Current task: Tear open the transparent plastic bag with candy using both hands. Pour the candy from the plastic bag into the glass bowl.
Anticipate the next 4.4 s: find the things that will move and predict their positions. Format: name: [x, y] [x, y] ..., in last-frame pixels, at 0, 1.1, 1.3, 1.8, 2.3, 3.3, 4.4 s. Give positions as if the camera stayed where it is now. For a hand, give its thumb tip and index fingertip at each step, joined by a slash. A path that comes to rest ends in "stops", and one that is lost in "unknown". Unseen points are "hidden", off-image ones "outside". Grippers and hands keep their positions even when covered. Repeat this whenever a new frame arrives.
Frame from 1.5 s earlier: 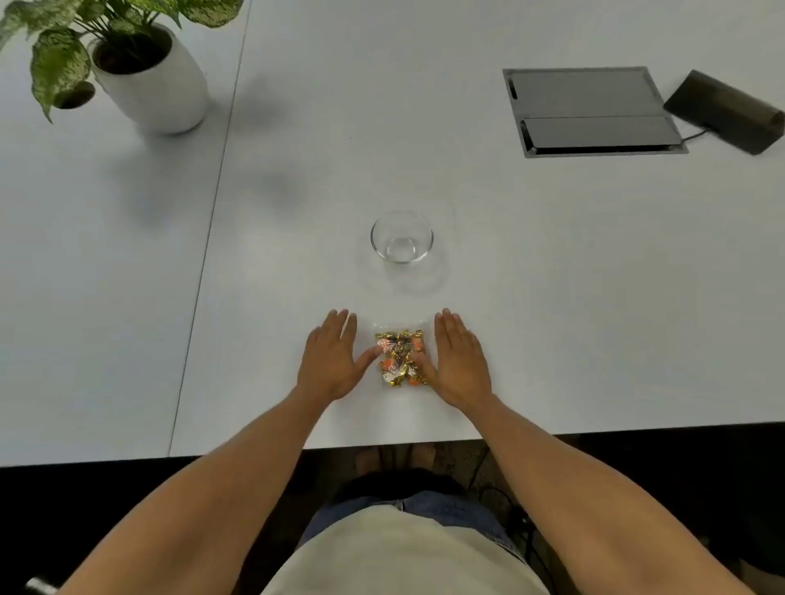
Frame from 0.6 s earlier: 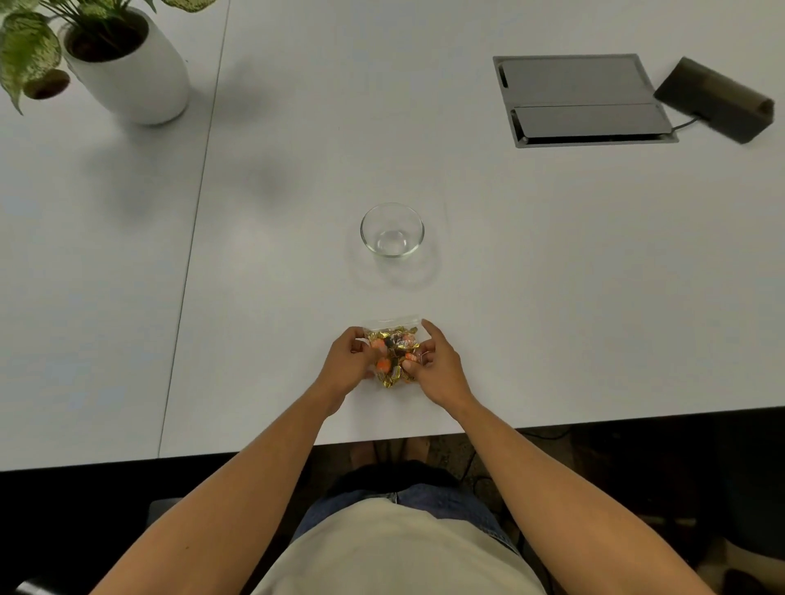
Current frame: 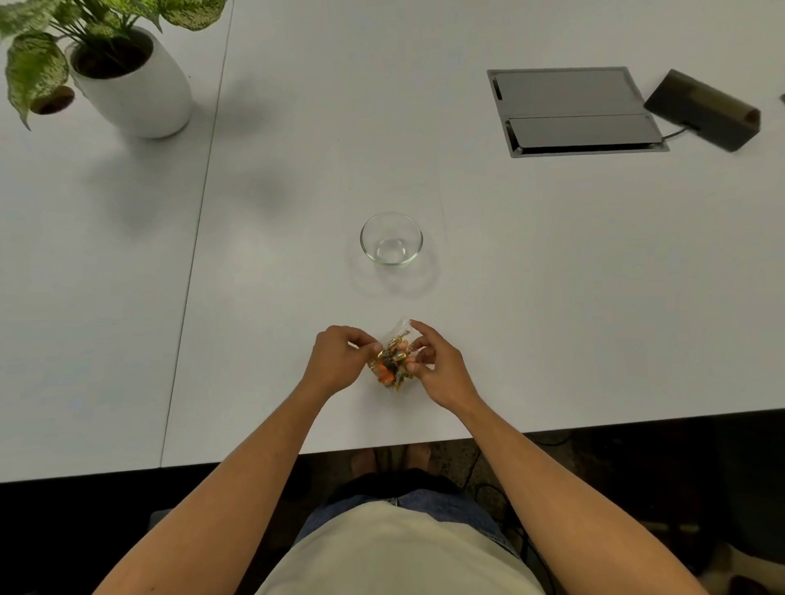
transparent plastic bag: [394, 356] [400, 366] [399, 367] [399, 366] [398, 365] [394, 348] [426, 254]
gold and orange wrapped candies: [392, 362] [400, 374] [398, 375] [398, 378] [396, 375] [391, 347] [436, 254]
left hand: [378, 344]/[376, 347] [402, 363]/[402, 366] [393, 362]/[395, 369] [398, 358]/[396, 362] [390, 357]/[388, 366] [371, 333]/[363, 340] [386, 230]/[386, 239]
right hand: [410, 364]/[410, 323] [401, 357]/[399, 369] [399, 359]/[395, 369] [403, 356]/[397, 370] [406, 356]/[403, 371] [418, 349]/[420, 365] [444, 242]/[447, 245]

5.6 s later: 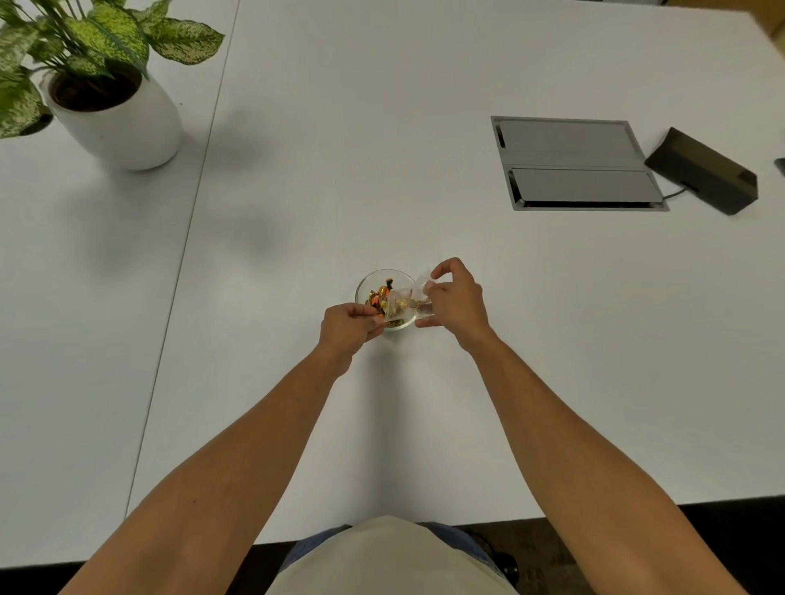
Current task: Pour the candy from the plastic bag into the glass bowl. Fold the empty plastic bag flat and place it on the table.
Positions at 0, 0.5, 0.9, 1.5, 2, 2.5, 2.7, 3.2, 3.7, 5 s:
transparent plastic bag: [412, 301] [410, 302] [404, 326] [389, 360] [383, 367] [379, 363] [374, 366] [370, 370] [369, 374] [310, 403]
left hand: [380, 324]/[376, 316] [376, 320]/[373, 319] [370, 316]/[360, 305] [371, 327]/[370, 303] [360, 338]/[359, 342] [359, 330]/[364, 341] [363, 337]/[366, 338] [361, 338]/[362, 340] [358, 342]/[362, 347] [299, 407]/[280, 379]
right hand: [432, 285]/[434, 279] [436, 293]/[435, 278] [431, 335]/[436, 317] [418, 327]/[414, 331] [413, 332]/[408, 334] [409, 325]/[397, 332] [403, 328]/[391, 332] [380, 338]/[375, 338] [377, 343]/[374, 341] [340, 390]/[351, 365]

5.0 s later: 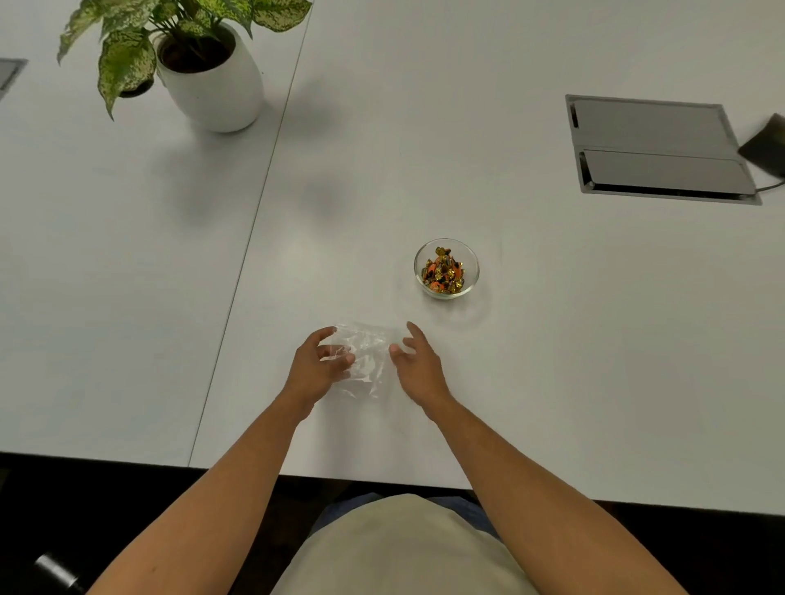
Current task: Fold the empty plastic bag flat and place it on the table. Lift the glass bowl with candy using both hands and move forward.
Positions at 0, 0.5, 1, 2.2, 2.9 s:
transparent plastic bag: [362, 358] [360, 358] [345, 351] [345, 351] hidden
gold and orange wrapped candies: [443, 272] [443, 272] [443, 272] [448, 178] [449, 97]
small glass bowl: [446, 269] [446, 269] [446, 269] [447, 178] [448, 97]
left hand: [354, 358]/[337, 332] [362, 367]/[353, 333] [385, 347]/[373, 313] [434, 217]/[420, 173] [440, 123]/[428, 92]
right hand: [394, 347]/[404, 327] [381, 395]/[374, 355] [409, 351]/[423, 316] [445, 218]/[470, 181] [446, 127]/[465, 102]

